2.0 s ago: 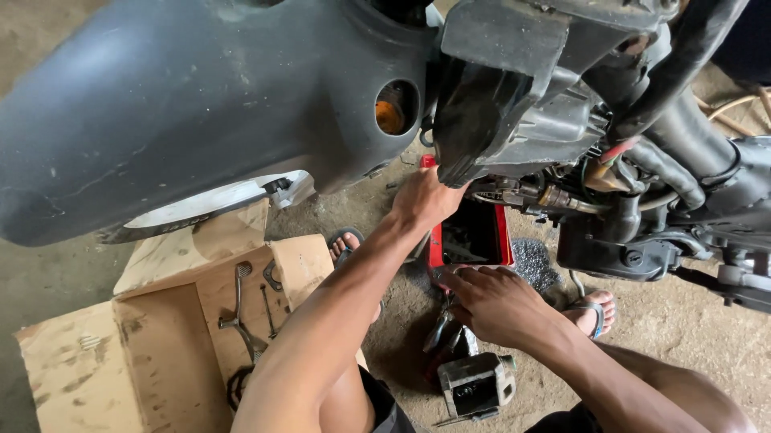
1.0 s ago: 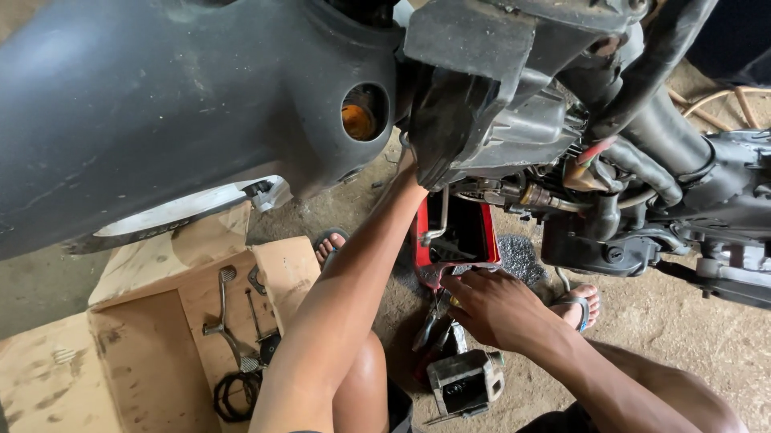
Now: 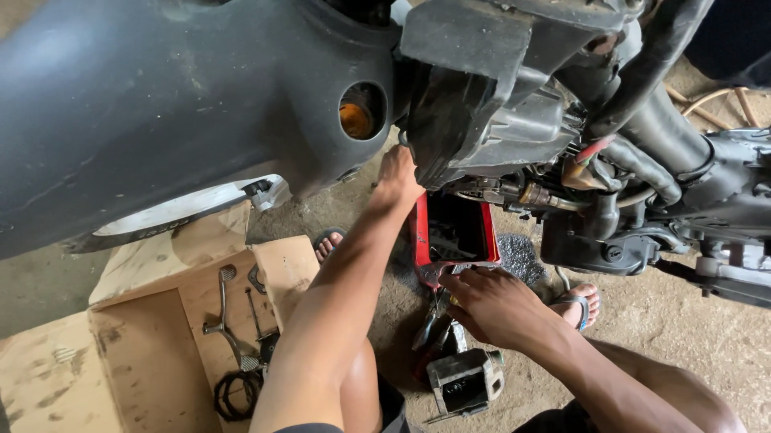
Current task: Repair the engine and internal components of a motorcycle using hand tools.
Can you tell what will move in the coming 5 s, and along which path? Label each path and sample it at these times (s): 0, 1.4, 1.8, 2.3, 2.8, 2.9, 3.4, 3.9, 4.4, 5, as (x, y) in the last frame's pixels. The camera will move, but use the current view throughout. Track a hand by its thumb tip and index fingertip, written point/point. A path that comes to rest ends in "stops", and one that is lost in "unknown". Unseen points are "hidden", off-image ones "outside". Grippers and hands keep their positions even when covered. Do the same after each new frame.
left hand: (419, 166)/(419, 158) (425, 171)/(420, 171) (448, 172)/(440, 168) (430, 179)/(429, 168) (420, 159)/(419, 147) (414, 161)/(414, 152) (426, 168)/(427, 160) (420, 176)/(420, 163) (404, 169)/(406, 169) (428, 170)/(426, 161)

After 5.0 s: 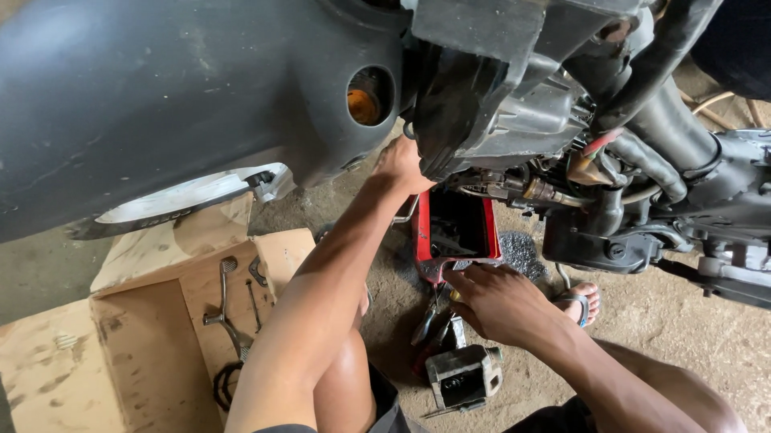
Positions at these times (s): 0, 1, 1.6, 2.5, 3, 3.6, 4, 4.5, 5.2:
L-shaped metal socket wrench: (413, 204) (415, 210) (395, 218) (424, 238) (407, 239) (403, 238) (400, 238) (413, 242) (428, 243)
left hand: (435, 163)/(433, 154) (425, 165)/(424, 174) (422, 179)/(415, 178) (438, 194)/(428, 193) (431, 195)/(419, 200) (424, 187)/(415, 191) (420, 187)/(412, 194) (430, 206)/(416, 195) (431, 197)/(429, 202)

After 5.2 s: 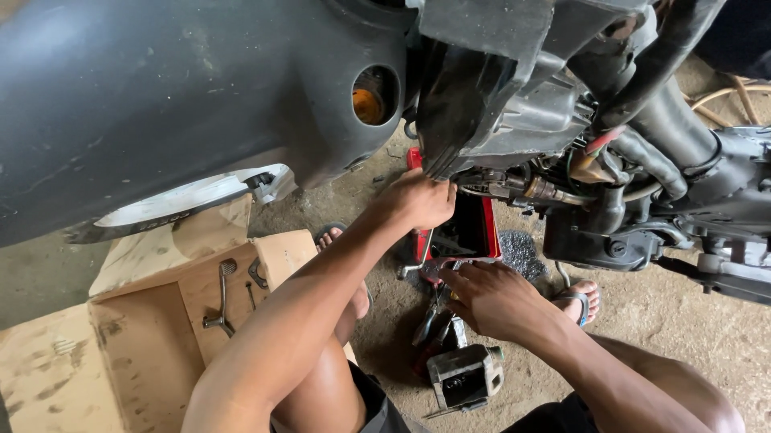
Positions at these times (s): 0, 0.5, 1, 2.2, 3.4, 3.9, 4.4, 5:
L-shaped metal socket wrench: (428, 242) (409, 239) (391, 236) (411, 246) (444, 194) hidden hidden (445, 183)
left hand: (431, 196)/(428, 201) (433, 191)/(425, 201) (426, 181)/(414, 186) (437, 199)/(415, 206) (497, 239)/(494, 242) (459, 199)/(433, 201) (463, 192)/(441, 184) (454, 194)/(424, 182)
right hand: (447, 303)/(444, 275) (438, 301)/(438, 271) (442, 298)/(444, 272) (414, 235)/(413, 231) (428, 236)/(421, 222) (429, 231)/(423, 227) (433, 226)/(431, 230) (435, 213)/(432, 228)

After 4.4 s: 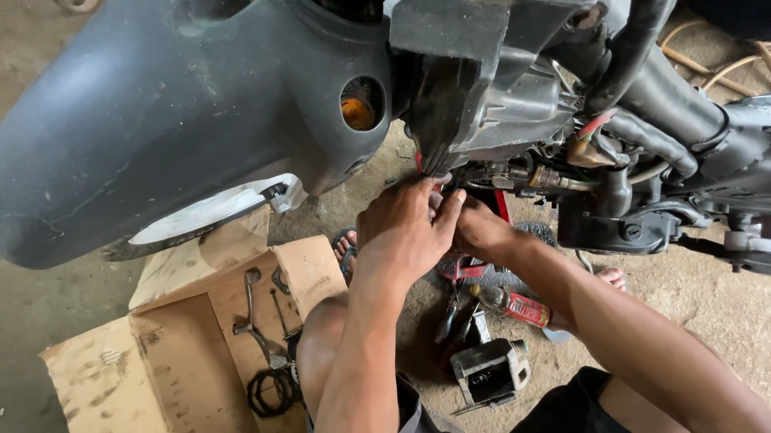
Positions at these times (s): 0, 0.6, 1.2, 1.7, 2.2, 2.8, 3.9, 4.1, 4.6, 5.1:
L-shaped metal socket wrench: hidden (446, 182) (437, 218) (432, 216) (435, 216) (440, 188) (442, 187) (442, 188) (437, 193) hidden
left hand: (458, 189)/(438, 183) (450, 192)/(422, 182) (455, 203)/(398, 200) (442, 197)/(398, 198) (441, 198)/(400, 201) (453, 188)/(398, 195) (448, 201)/(420, 210) (445, 203)/(415, 209) (438, 192)/(418, 208) (426, 202)/(414, 194)
right hand: (438, 224)/(436, 229) (438, 212)/(436, 227) (429, 217)/(428, 230) (434, 216)/(435, 230) (429, 230)/(423, 236) (432, 217)/(422, 236) (433, 217)/(432, 217) (425, 222)/(430, 235) (421, 211)/(425, 227) (423, 219)/(424, 232)

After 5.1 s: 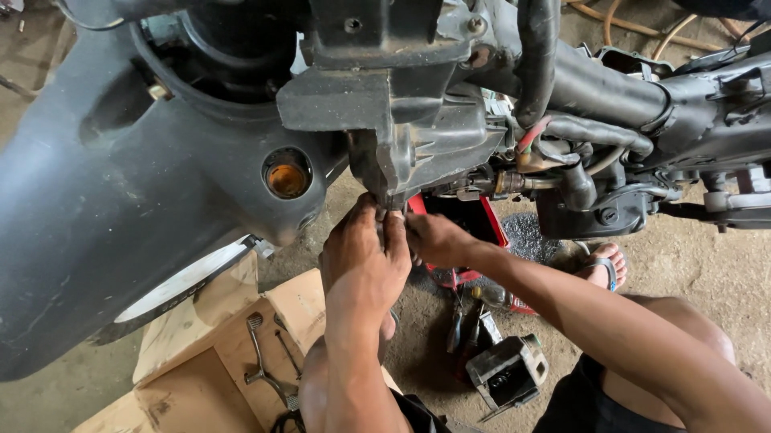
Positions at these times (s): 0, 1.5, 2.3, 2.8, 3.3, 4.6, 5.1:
left hand: (393, 222)/(384, 214) (405, 217)/(393, 218) (411, 216)/(397, 220) (414, 217)/(397, 215) (414, 214)/(397, 220) (412, 214)/(396, 220) (408, 215)/(393, 216)
right hand: (403, 232)/(407, 245) (398, 221)/(390, 230) (397, 224)/(398, 226) (391, 222)/(393, 222) (389, 225)/(392, 222) (385, 225)/(391, 215) (385, 225)/(390, 212)

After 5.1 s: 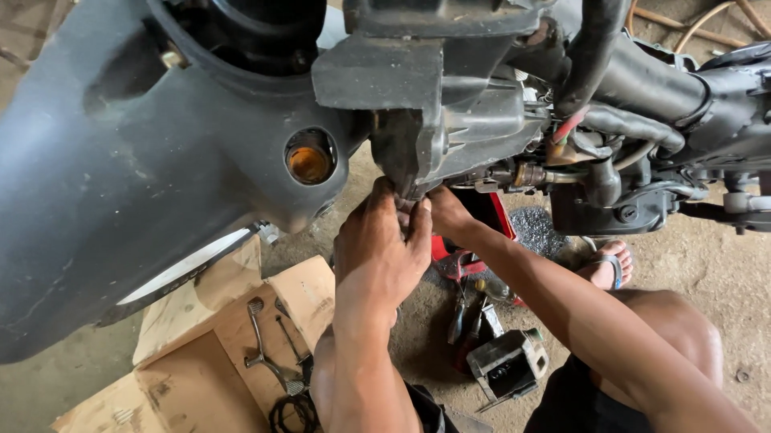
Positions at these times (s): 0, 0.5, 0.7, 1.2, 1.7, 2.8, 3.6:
L-shaped metal socket wrench: hidden hidden hidden hidden (437, 208) hidden (427, 187)
right hand: (392, 213)/(398, 199) (414, 227)/(417, 210) (433, 225)/(437, 207) (442, 227)/(444, 216) (435, 168)/(440, 190) (421, 200)/(413, 206) (420, 222)/(428, 227)

